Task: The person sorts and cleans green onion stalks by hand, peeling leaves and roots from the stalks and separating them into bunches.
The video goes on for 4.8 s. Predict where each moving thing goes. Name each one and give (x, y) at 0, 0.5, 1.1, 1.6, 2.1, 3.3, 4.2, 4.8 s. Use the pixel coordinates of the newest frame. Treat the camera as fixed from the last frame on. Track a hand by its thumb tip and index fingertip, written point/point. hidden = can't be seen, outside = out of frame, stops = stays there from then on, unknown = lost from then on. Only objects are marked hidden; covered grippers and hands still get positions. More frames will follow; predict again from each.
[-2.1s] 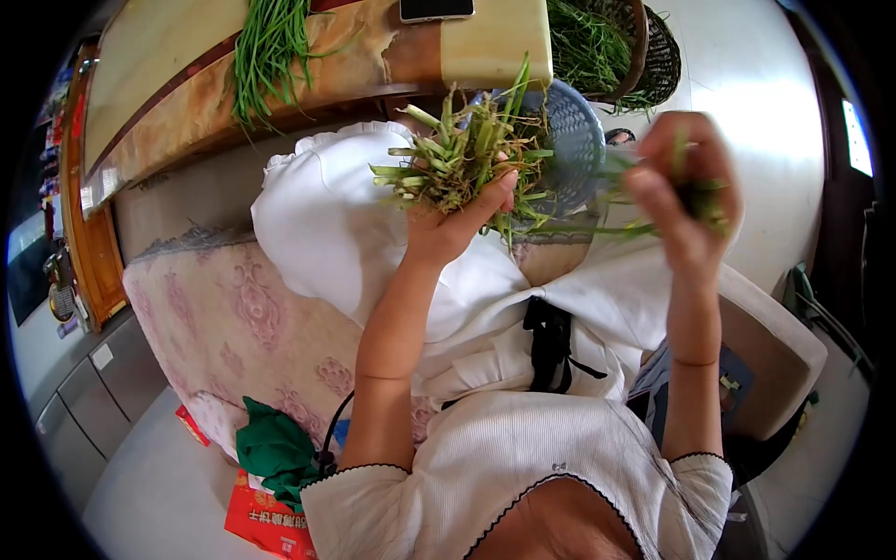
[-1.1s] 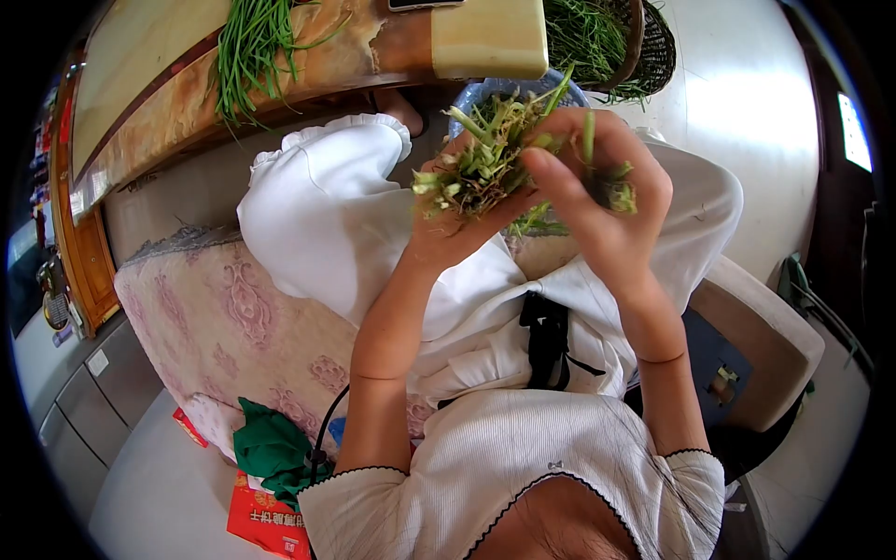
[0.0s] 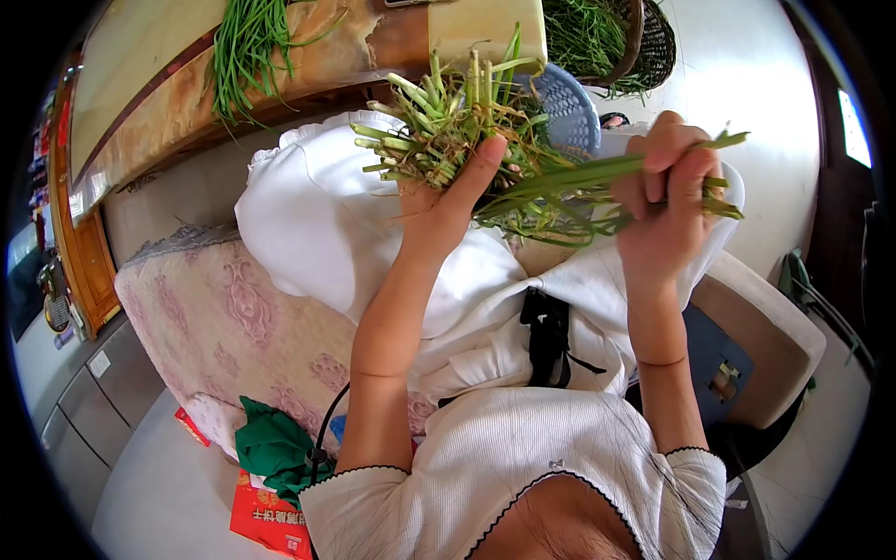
left hand: (493, 136)/(486, 125) (431, 123)/(428, 113) (512, 199)/(508, 158) (512, 213)/(498, 154) (503, 166)/(495, 138) (397, 108)/(400, 106) (296, 158)/(301, 175) (174, 222)/(197, 229)

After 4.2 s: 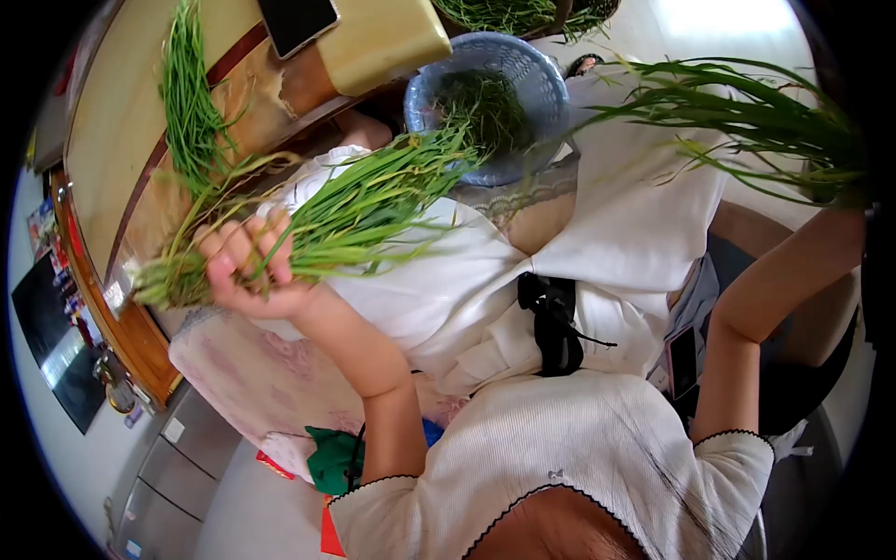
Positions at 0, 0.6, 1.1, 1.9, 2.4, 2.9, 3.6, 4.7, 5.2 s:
left hand: (212, 257)/(228, 262) (161, 323)/(179, 321) (168, 355)/(176, 344) (180, 308)/(192, 299) (183, 304)/(194, 300) (362, 177)/(372, 129) (397, 137)/(406, 122) (443, 192)/(430, 147) (451, 192)/(436, 146)

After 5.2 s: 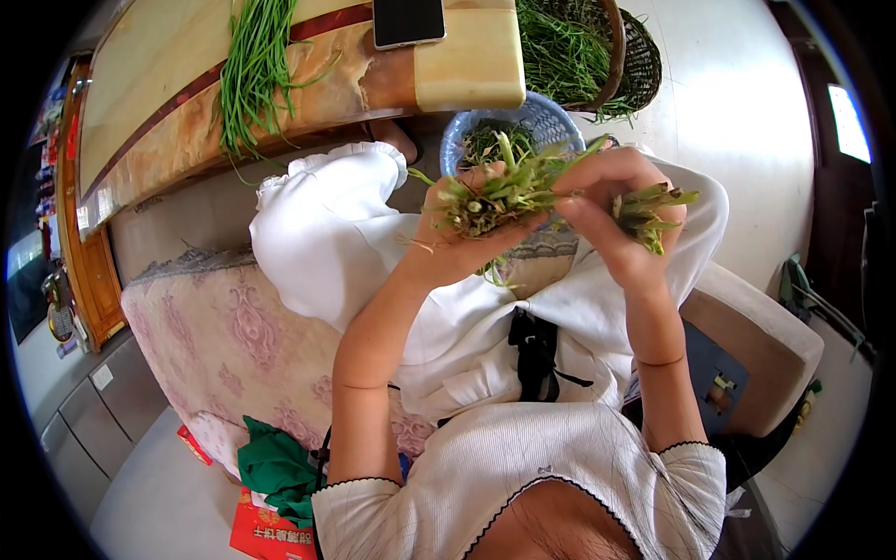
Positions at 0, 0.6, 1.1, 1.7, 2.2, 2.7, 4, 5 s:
left hand: (528, 227)/(529, 187) (530, 263)/(544, 216) (531, 225)/(532, 184) (526, 199)/(526, 182) (562, 167)/(562, 154) (624, 156)/(616, 150) (585, 277)/(608, 229) (536, 170)/(528, 135)
right hand: (561, 195)/(571, 176) (611, 182)/(592, 163) (725, 96)/(698, 79) unknown

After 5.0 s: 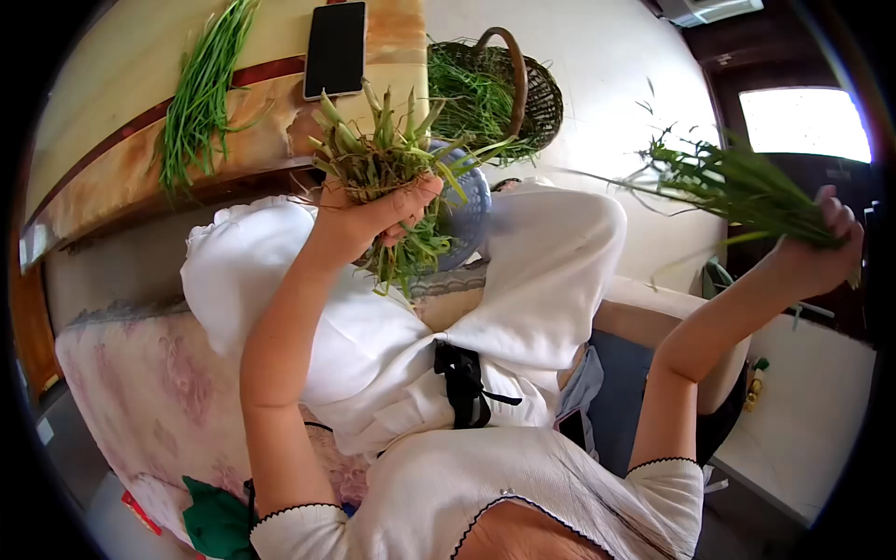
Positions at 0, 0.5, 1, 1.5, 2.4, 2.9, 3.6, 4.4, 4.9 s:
left hand: (431, 189)/(424, 163) (462, 220)/(464, 192) (470, 231)/(468, 198) (462, 217)/(455, 191) (356, 147)/(333, 188) (346, 143)/(337, 183) (366, 171)/(364, 188) (339, 163)/(328, 190) (369, 196)/(364, 206)

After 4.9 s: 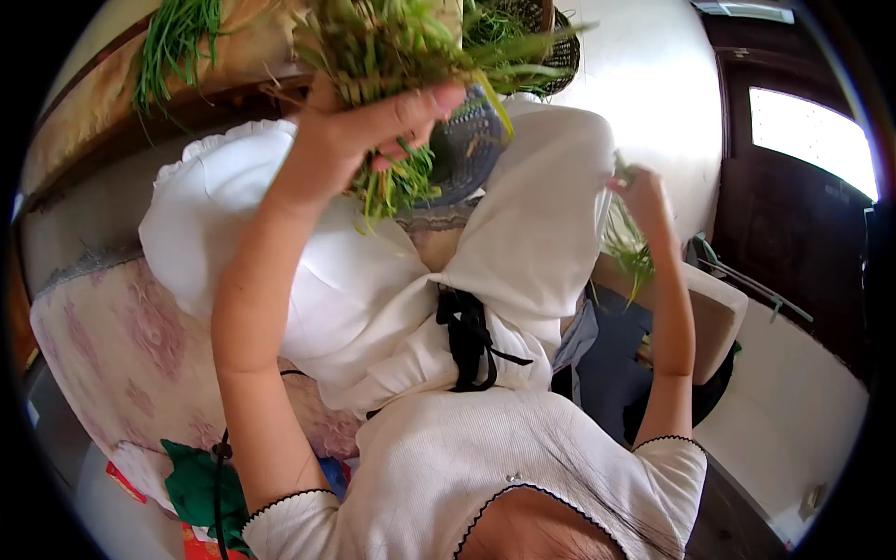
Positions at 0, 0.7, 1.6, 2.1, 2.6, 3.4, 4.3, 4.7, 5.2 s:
left hand: (434, 88)/(420, 103) (556, 176)/(528, 150) (584, 189)/(573, 156) (550, 175)/(540, 160) (532, 151)/(535, 123) (544, 162)/(546, 130) (423, 29)/(404, 35) (465, 74)/(453, 53) (485, 132)/(495, 81)
right hand: (610, 175)/(623, 179) (595, 276)/(600, 257) (619, 83)/(622, 73) unknown

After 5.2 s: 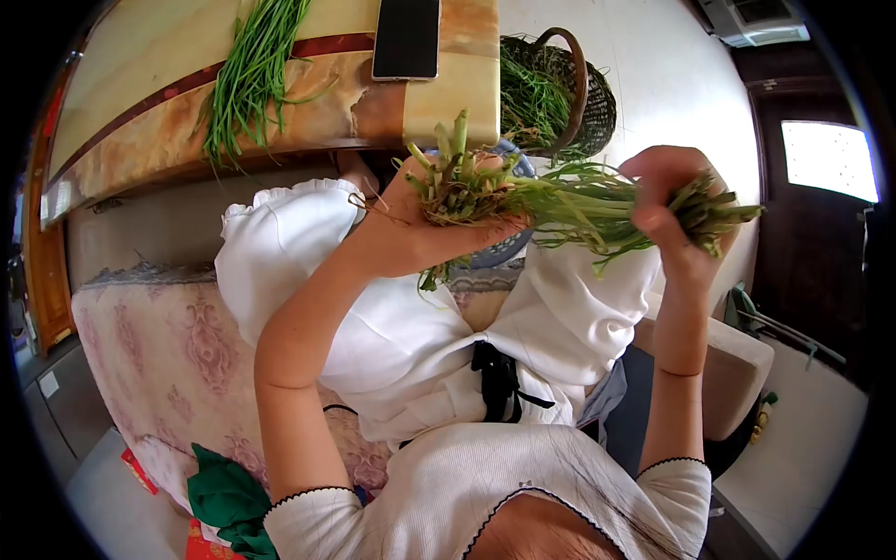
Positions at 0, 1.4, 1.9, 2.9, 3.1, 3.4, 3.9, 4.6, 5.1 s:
left hand: (501, 230)/(510, 188) (513, 285)/(534, 238) (520, 276)/(537, 234) (488, 259)/(512, 198) (494, 279)/(524, 223) (503, 276)/(522, 229) (496, 279)/(524, 217) (497, 261)/(511, 217) (473, 172)/(466, 166)
right hand: (634, 194)/(642, 164) (641, 205)/(600, 148) (664, 181)/(655, 134) (850, 187)/(831, 168) (659, 182)/(663, 145) (558, 226)/(558, 188) (647, 154)/(642, 136) unknown

